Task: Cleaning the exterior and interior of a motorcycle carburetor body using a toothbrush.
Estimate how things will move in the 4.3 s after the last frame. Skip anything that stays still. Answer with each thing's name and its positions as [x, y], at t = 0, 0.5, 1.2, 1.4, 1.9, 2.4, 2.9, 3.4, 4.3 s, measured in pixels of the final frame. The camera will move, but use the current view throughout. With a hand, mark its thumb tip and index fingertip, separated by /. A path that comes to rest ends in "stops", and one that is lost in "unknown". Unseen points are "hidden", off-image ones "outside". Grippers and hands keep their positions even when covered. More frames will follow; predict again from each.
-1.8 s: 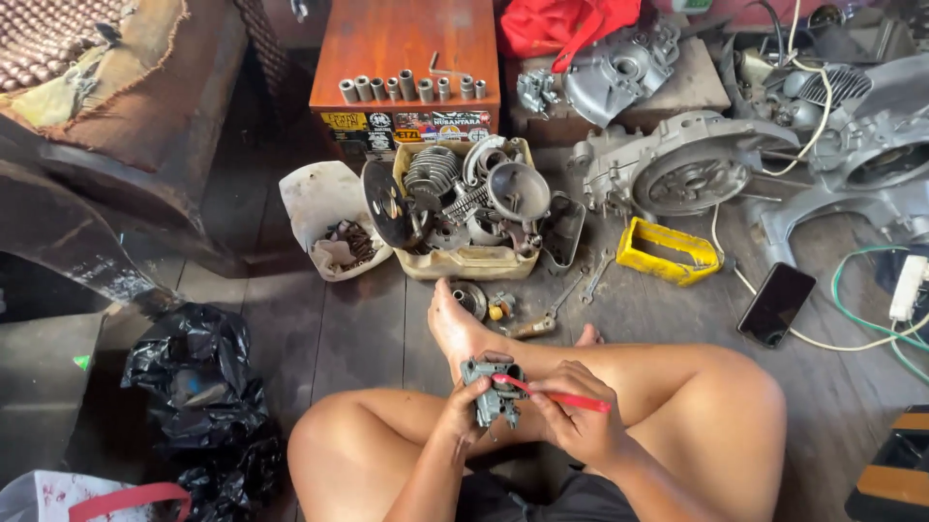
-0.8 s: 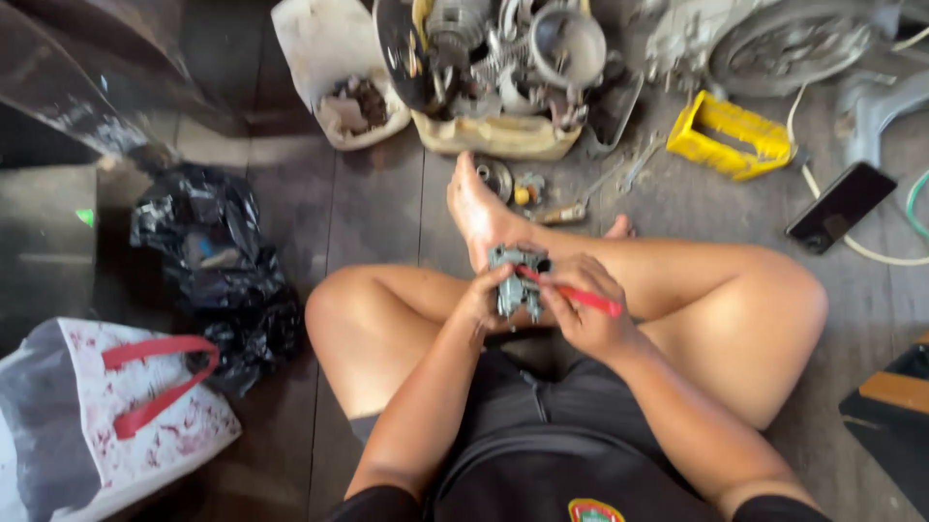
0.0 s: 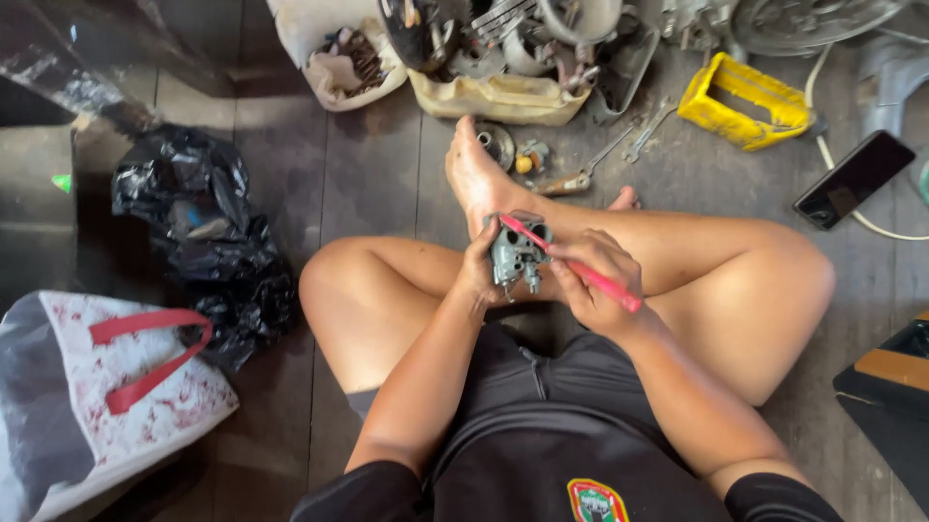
red toothbrush: [570, 262] [597, 284] [609, 300] [623, 307] [618, 302] [599, 292] [632, 305] [623, 296] [606, 282]
left hand: [492, 219]/[529, 213] [508, 233]/[547, 227] [507, 233]/[547, 232] [507, 232]/[552, 234] [512, 231]/[550, 230] [512, 233]/[543, 231] [477, 216]/[529, 228] [485, 222]/[547, 236] [490, 221]/[535, 230]
right hand: [553, 257]/[548, 252] [569, 274]/[564, 269] [584, 292]/[577, 283] [594, 297]/[587, 287] [584, 284]/[581, 282] [573, 284]/[565, 276] [597, 295]/[594, 288] [587, 284]/[589, 279] [574, 274]/[572, 273]

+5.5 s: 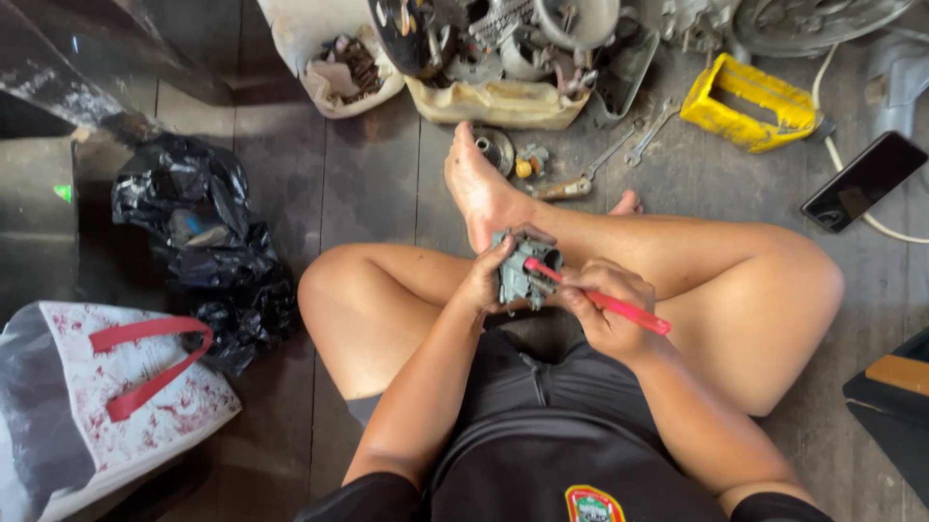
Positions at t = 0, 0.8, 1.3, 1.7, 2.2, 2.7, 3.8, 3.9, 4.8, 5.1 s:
red toothbrush: [598, 297] [668, 299] [598, 303] [625, 297] [598, 296] [657, 297] [690, 296] [705, 289] [577, 285] [654, 283]
left hand: [509, 233]/[548, 234] [496, 236]/[542, 238] [515, 249]/[556, 249] [520, 245]/[555, 243] [518, 248]/[552, 238] [505, 230]/[527, 223] [518, 227]/[537, 231] [509, 223]/[534, 224] [518, 235]/[546, 237] [502, 221]/[523, 221]
right hand: [562, 283]/[559, 280] [640, 291]/[647, 280] [573, 295]/[576, 288] [607, 299]/[607, 286] [560, 285]/[569, 285] [612, 283]/[620, 281] [659, 280]/[649, 276] [664, 284]/[669, 270] [541, 278]/[544, 276] [632, 275]/[626, 264]

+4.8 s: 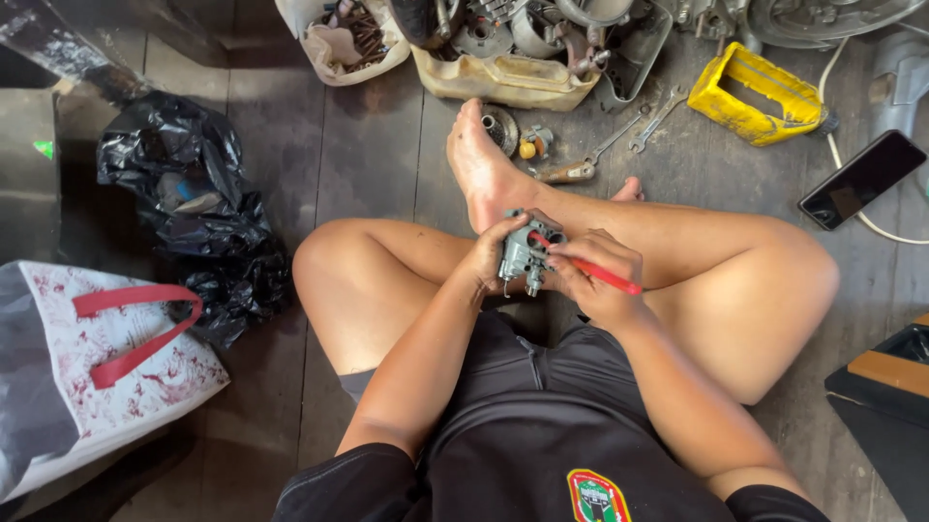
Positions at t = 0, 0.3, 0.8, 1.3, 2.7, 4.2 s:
gray metal carburetor body: [528, 251] [528, 227] [559, 219] [626, 224] [574, 252] [582, 230]
red toothbrush: [586, 265] [669, 270] [592, 240] [645, 241] [605, 271] [613, 260]
clear plastic bottle with blue label: [192, 196] [192, 196] [192, 196] hidden [22, 247] outside
black plastic bag: [179, 173] [179, 173] [179, 173] [186, 146] [178, 201] [303, 129]
left hand: [523, 211]/[550, 217] [510, 195]/[530, 198] [578, 249]/[551, 188] [163, 151]/[142, 140] [1, 308]/outside unknown
right hand: [550, 254]/[552, 253] [649, 259]/[641, 248] [559, 234]/[576, 197] [644, 246]/[622, 200] [593, 262]/[579, 246] [599, 238]/[596, 229]

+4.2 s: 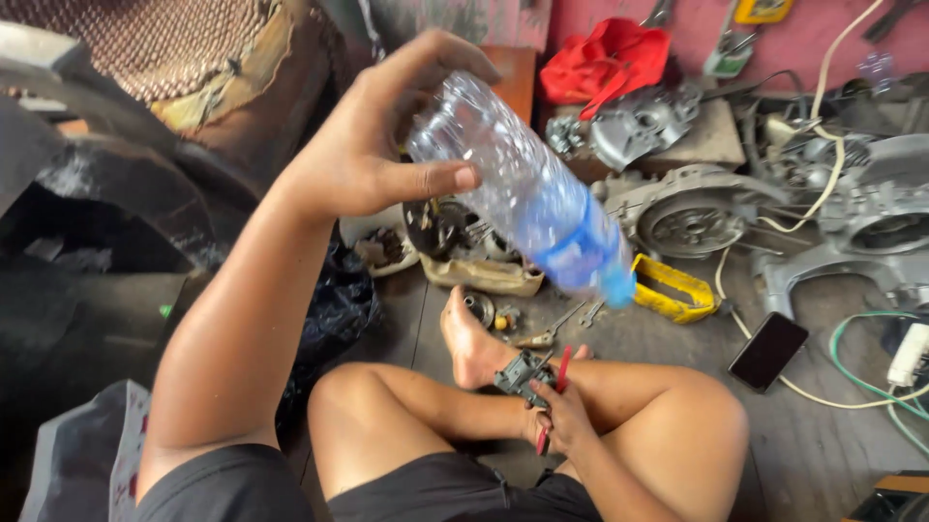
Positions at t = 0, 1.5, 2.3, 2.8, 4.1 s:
gray metal carburetor body: [524, 377] [514, 382] [507, 388] [524, 370] [457, 349]
red toothbrush: [553, 402] [541, 400] [536, 405] [550, 394] [528, 373]
left hand: [472, 183]/[484, 84] [395, 150]/[310, 137] [430, 209]/[385, 170] [479, 380]/[486, 359] [434, 337]/[463, 330]
right hand: [537, 383]/[536, 377] [521, 391]/[522, 375] [516, 395]/[521, 383] [534, 378]/[533, 362] [505, 397]/[503, 355]

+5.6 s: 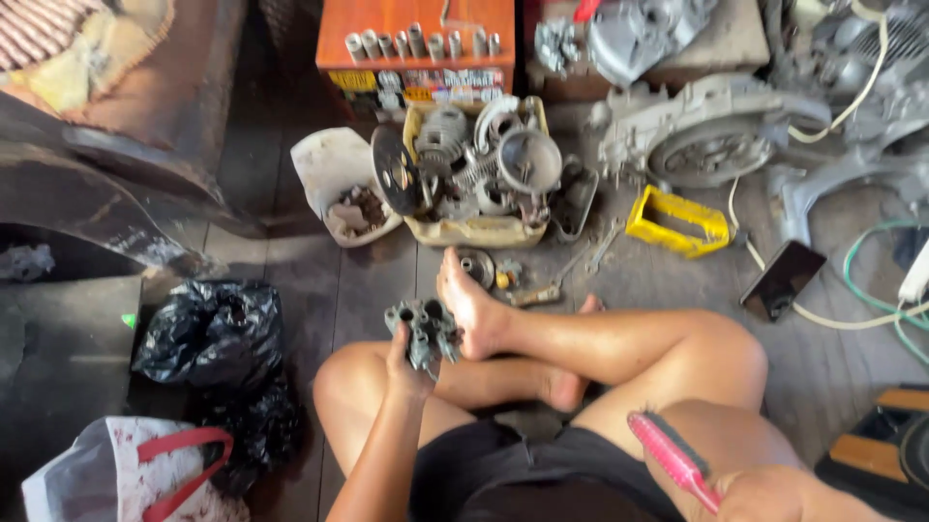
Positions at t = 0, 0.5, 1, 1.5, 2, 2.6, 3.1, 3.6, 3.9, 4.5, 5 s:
gray metal carburetor body: [425, 332] [445, 341] [449, 342] [452, 333] [449, 330] [490, 320] [495, 302] [487, 314] [485, 314] [479, 316] [490, 324]
red toothbrush: [704, 490] [706, 470] [692, 458] [534, 414] [573, 376] [608, 341] [591, 322] [573, 304] [553, 310] [533, 324] [531, 325]
left hand: [395, 320]/[427, 304] [423, 322]/[444, 318] [426, 332]/[450, 313] [427, 319]/[458, 311] [424, 313]/[449, 303] [462, 302]/[494, 299] [467, 289]/[490, 285] [461, 294]/[485, 289] [467, 297]/[489, 285] [469, 292]/[474, 292] [476, 292]/[482, 293]
right hand: [456, 247]/[431, 264] [450, 254]/[426, 267] [438, 289]/[433, 256] [526, 351]/[529, 325] [447, 313]/[448, 257] [590, 339]/[580, 337] [587, 329]/[577, 315] [567, 304]/[573, 297] [553, 310]/[553, 303] [525, 327]/[533, 316] [518, 329]/[523, 325]

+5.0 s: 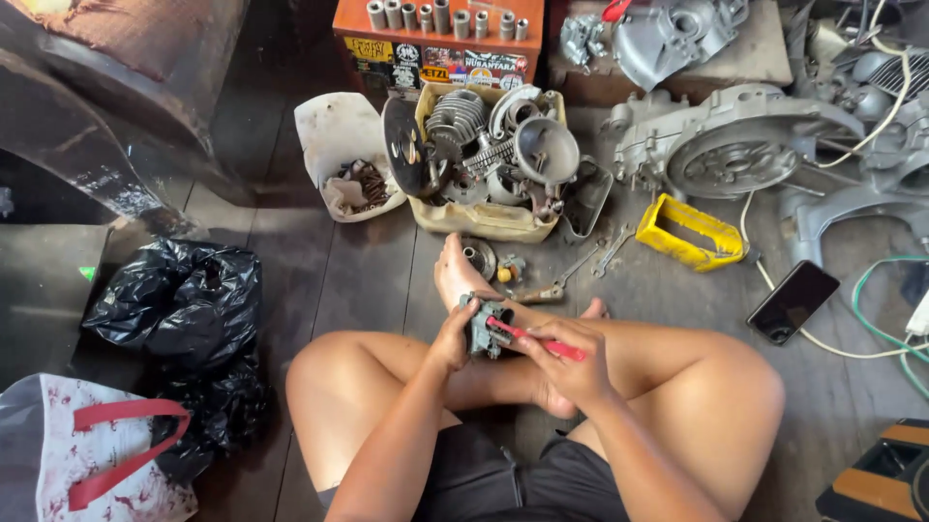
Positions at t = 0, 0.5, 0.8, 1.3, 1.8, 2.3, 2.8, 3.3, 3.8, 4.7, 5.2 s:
gray metal carburetor body: [489, 328] [472, 322] [485, 352] [479, 370] [480, 374] [486, 358] stops
red toothbrush: [536, 338] [587, 313] [553, 322] [520, 331] [559, 305] [532, 331] [548, 304] [557, 301] [549, 320] [469, 367] [467, 370]
black smartphone: [793, 302] [793, 302] [793, 302] [793, 302] [793, 302] [793, 302] [793, 302] [793, 302] [793, 302] [793, 302] [820, 307]
left hand: [480, 294]/[485, 295] [440, 294]/[474, 291] [454, 323]/[492, 317] [458, 339]/[488, 340] [447, 335]/[494, 343] [469, 335]/[480, 316] [469, 334]/[489, 328] [460, 329]/[496, 331] [471, 335]/[485, 330] [463, 336]/[476, 338] [466, 337]/[476, 338]
right hand: [522, 340]/[528, 336] [593, 319]/[593, 311] [580, 318]/[568, 310] [545, 315]/[543, 315] [574, 301]/[574, 301] [556, 311]/[557, 312] [564, 294]/[562, 296] [570, 294]/[568, 297] [556, 312]/[555, 318] [810, 317]/[847, 318] [783, 319]/[847, 309]

